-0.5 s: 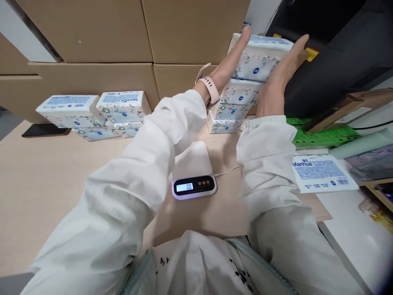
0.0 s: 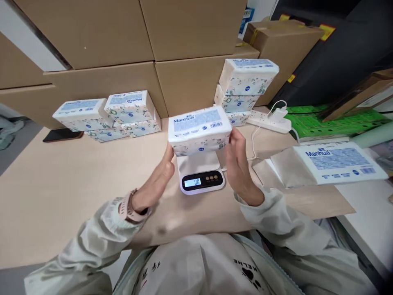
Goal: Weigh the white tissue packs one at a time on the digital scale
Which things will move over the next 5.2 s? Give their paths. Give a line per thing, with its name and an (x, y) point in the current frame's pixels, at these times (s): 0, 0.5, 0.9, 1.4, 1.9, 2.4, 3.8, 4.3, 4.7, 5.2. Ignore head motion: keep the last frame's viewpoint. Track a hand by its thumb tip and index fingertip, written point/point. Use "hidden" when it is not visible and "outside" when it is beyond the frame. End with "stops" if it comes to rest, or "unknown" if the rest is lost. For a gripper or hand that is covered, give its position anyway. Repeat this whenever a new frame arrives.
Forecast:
white Manhua tissue pack: (199, 130) (115, 88) stops
white Manhua tissue pack: (248, 77) (248, 77) (248, 77) (248, 77) (248, 77) (248, 77) (248, 77) (247, 76) (225, 86) (196, 147)
left hand: (173, 155)/(187, 130) (162, 170)/(157, 148) (151, 167)/(155, 154) (150, 166)/(156, 159) (150, 166)/(158, 158) (151, 165)/(160, 158) (119, 102)/(71, 75) (225, 53)/(242, 74) (194, 95)/(210, 93) (169, 170)/(178, 151)
right hand: (226, 140)/(228, 118) (232, 152)/(230, 142) (245, 149)/(235, 141) (248, 150)/(236, 142) (247, 150)/(234, 142) (244, 150)/(230, 144) (141, 83)/(146, 78) (294, 57)/(253, 59) (262, 87)/(252, 79) (220, 154)/(216, 142)

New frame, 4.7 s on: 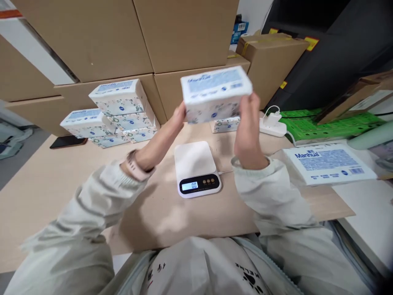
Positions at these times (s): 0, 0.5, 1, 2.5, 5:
white Manhua tissue pack: (216, 94) (193, 151) (69, 104) stops
white Manhua tissue pack: (226, 106) (226, 106) (226, 106) (226, 106) (229, 97)
left hand: (187, 103)/(201, 101) (167, 173)/(176, 155) (150, 171)/(159, 158) (156, 166)/(164, 164) (195, 83)/(221, 93)
right hand: (249, 95)/(241, 88) (215, 157)/(212, 146) (246, 148)/(235, 143) (240, 149)/(223, 149) (257, 91)/(243, 93)

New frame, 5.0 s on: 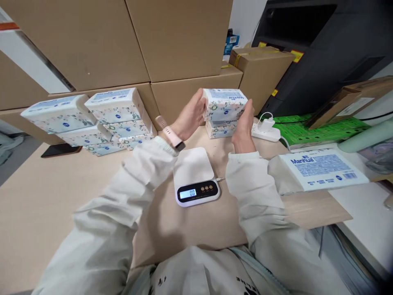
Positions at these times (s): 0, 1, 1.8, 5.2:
white Manhua tissue pack: (224, 105) (74, 99) stops
left hand: (191, 93)/(216, 102) (140, 177)/(152, 164) (143, 178)/(155, 167) (298, 163)/(303, 157)
right hand: (251, 100)/(237, 102) (255, 159)/(240, 154) (253, 158)/(238, 155) (392, 194)/(340, 173)

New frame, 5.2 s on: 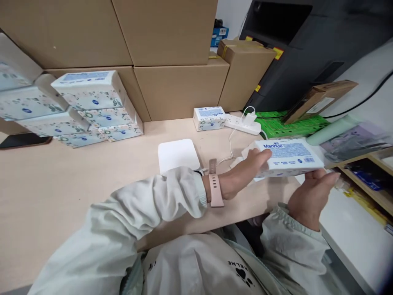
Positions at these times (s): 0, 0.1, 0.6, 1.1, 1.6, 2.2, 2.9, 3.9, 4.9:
white Manhua tissue pack: (287, 157) (286, 155) (180, 147) (182, 151) (182, 151) (182, 151) (182, 151) (180, 150) (70, 62)
left hand: (271, 150)/(276, 146) (265, 149)/(271, 141) (149, 152)/(163, 141) (128, 166)/(132, 160) (130, 165)/(134, 161) (130, 166)/(135, 162) (130, 166)/(136, 163) (156, 158)/(162, 147) (70, 80)/(13, 35)
right hand: (338, 176)/(304, 161) (327, 173)/(304, 156) (201, 164)/(202, 144) (225, 150)/(219, 144) (228, 151)/(220, 145) (229, 150)/(220, 146) (229, 151)/(218, 147) (201, 154)/(194, 144) (101, 60)/(95, 23)

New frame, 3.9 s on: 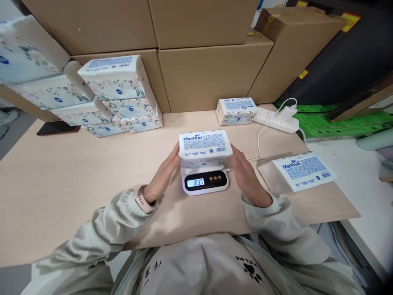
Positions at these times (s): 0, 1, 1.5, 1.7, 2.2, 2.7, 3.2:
white Manhua tissue pack: (205, 147) (93, 43) (94, 46) stops
white Manhua tissue pack: (300, 172) (300, 172) (300, 172) (308, 175) (220, 146) (207, 149) (207, 149)
left hand: (181, 156)/(185, 143) (94, 65)/(37, 11) (321, 220)/(298, 192) (304, 192)/(284, 175) (196, 157)/(213, 150) (159, 158)/(166, 147) (146, 157)/(157, 153)
right hand: (231, 155)/(222, 141) (135, 32)/outside outside/(359, 166) unknown

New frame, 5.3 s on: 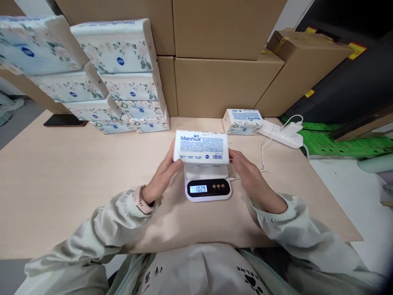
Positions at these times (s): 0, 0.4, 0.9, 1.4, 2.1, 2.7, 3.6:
white Manhua tissue pack: (201, 147) (147, 135) (139, 136) stops
white Manhua tissue pack: (243, 121) (243, 121) (243, 121) (243, 120) (208, 149) stops
right hand: (231, 155)/(219, 145) (154, 131)/(152, 133) (256, 99)/(242, 106) (261, 106)/(257, 114) (237, 157)/(225, 152) (268, 158)/(260, 149) (263, 160)/(251, 149)

